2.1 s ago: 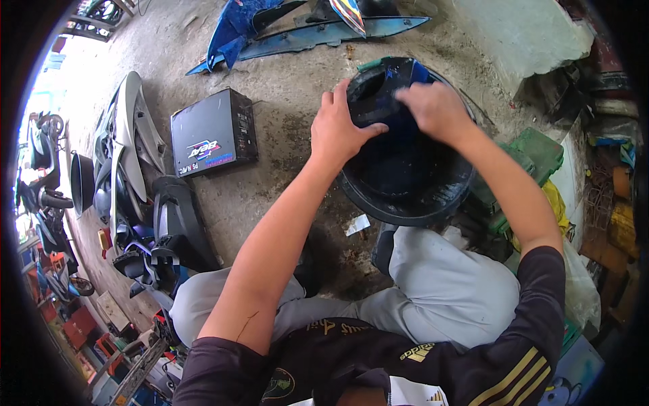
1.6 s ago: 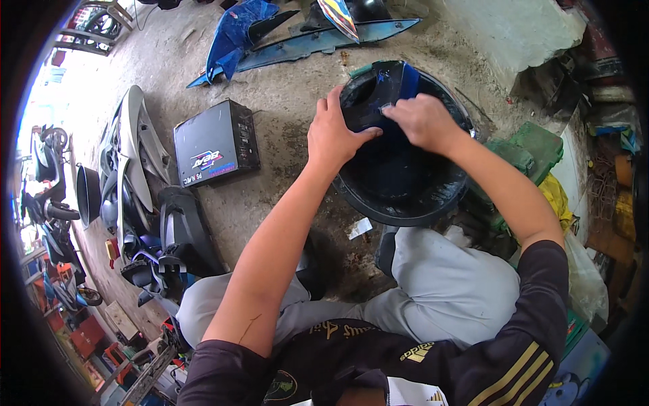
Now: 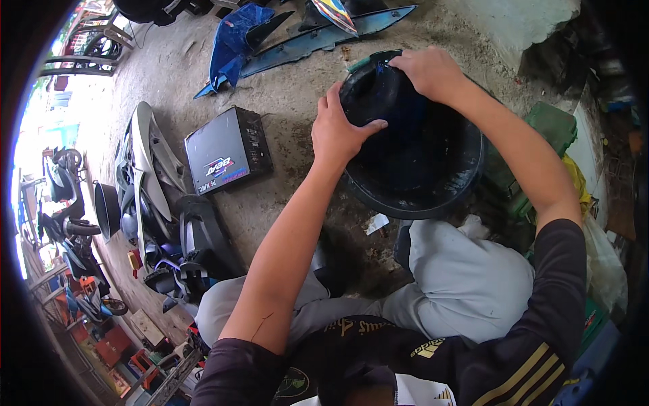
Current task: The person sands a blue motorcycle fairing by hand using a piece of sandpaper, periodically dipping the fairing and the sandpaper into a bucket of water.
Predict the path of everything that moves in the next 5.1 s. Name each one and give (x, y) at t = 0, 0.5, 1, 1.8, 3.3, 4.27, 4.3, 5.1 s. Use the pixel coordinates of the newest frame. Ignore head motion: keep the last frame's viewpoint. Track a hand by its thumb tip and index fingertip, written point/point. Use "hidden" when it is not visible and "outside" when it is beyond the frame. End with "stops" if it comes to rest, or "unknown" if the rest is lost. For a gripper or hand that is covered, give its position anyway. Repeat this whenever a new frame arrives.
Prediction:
small piece of sandpaper: (391, 63) (384, 78) (373, 88) (371, 94) (382, 70) (376, 61) (377, 61) (381, 57)
right hand: (404, 78)/(394, 73) (403, 84)/(391, 79) (389, 91)/(387, 90) (391, 93)/(381, 90) (393, 81)/(389, 78) (389, 75)/(381, 71) (389, 74)/(382, 70) (391, 64)/(384, 60)

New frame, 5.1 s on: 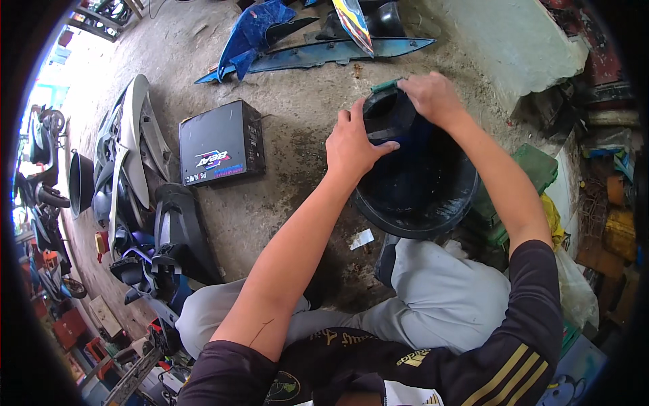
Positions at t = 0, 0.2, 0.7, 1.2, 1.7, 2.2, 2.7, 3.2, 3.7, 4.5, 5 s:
small piece of sandpaper: (401, 83) (398, 80) (395, 94) (397, 89) (399, 80) (395, 85) (401, 94) (395, 84) (415, 86) (422, 105) (406, 119)
left hand: (394, 147)/(360, 102) (392, 146)/(357, 101) (392, 147)/(357, 102) (392, 146)/(359, 101) (394, 147)/(358, 102) (392, 147)/(357, 102) (391, 147)/(357, 101) (392, 145)/(358, 100) (392, 144)/(376, 112) (395, 144)/(402, 112) (395, 145)/(390, 112)
right hand: (408, 92)/(403, 86) (407, 88)/(403, 87) (405, 100)/(403, 100) (406, 95)/(404, 96) (404, 87)/(404, 88) (404, 91)/(403, 92) (407, 97)/(407, 98) (406, 90)/(400, 85) (424, 91)/(418, 87) (432, 110)/(424, 103) (421, 120)/(413, 115)

